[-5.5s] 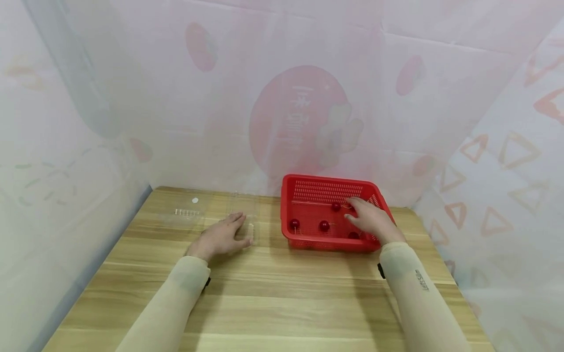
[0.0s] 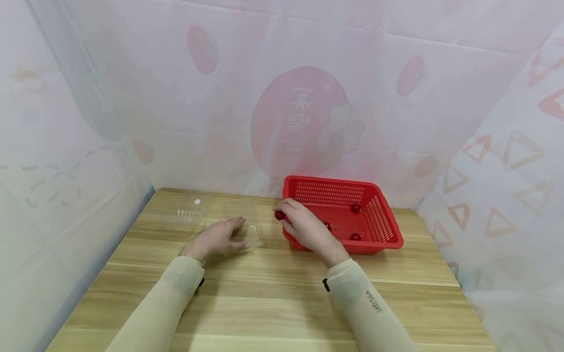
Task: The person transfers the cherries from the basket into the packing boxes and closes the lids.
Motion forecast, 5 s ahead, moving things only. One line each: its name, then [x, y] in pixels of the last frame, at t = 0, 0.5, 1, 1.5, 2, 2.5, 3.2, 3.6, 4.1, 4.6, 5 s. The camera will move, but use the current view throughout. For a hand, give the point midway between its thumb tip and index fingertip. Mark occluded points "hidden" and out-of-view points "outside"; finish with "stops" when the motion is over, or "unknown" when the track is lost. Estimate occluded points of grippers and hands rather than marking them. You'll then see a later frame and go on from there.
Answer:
red cherry: [279, 214] [270, 222] [272, 223] [273, 223] [264, 226] [243, 235] [237, 245] [232, 250] stops
right hand: [270, 215] [260, 222] [262, 224] [264, 225] [254, 228] [233, 236] [227, 247] [229, 240] [242, 223] [271, 214] [289, 211]

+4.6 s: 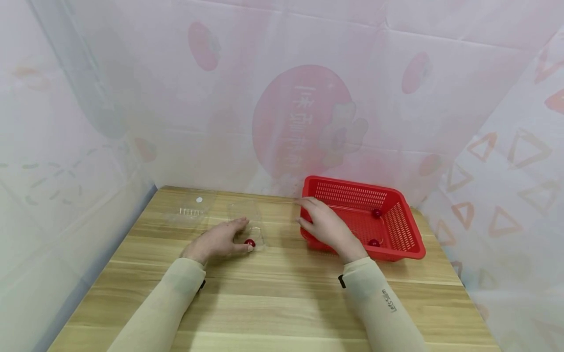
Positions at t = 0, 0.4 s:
right hand: [289, 211] [307, 211]

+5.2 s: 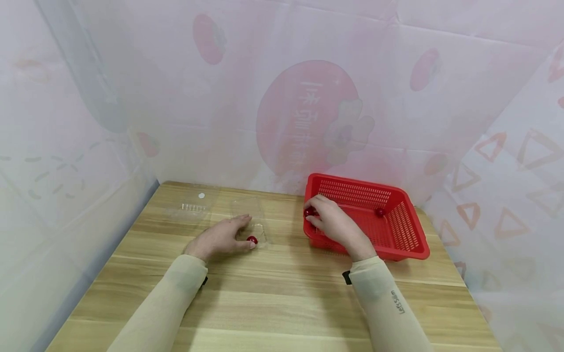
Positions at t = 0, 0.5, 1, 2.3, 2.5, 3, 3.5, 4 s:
red cherry: [311, 211] [297, 216] [281, 222] [261, 238] stops
right hand: [297, 214] [285, 218] [270, 224] [252, 237] [253, 235] [264, 224] [285, 216] [305, 213]

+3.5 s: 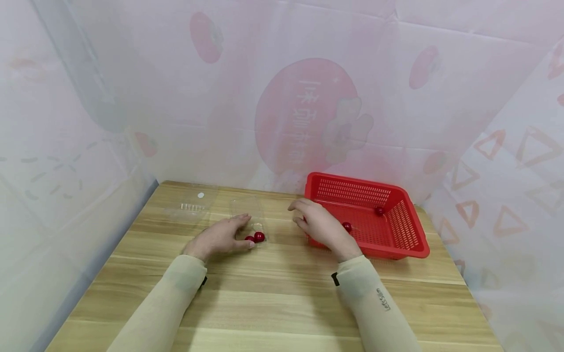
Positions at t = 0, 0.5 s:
right hand: [284, 215] [304, 213]

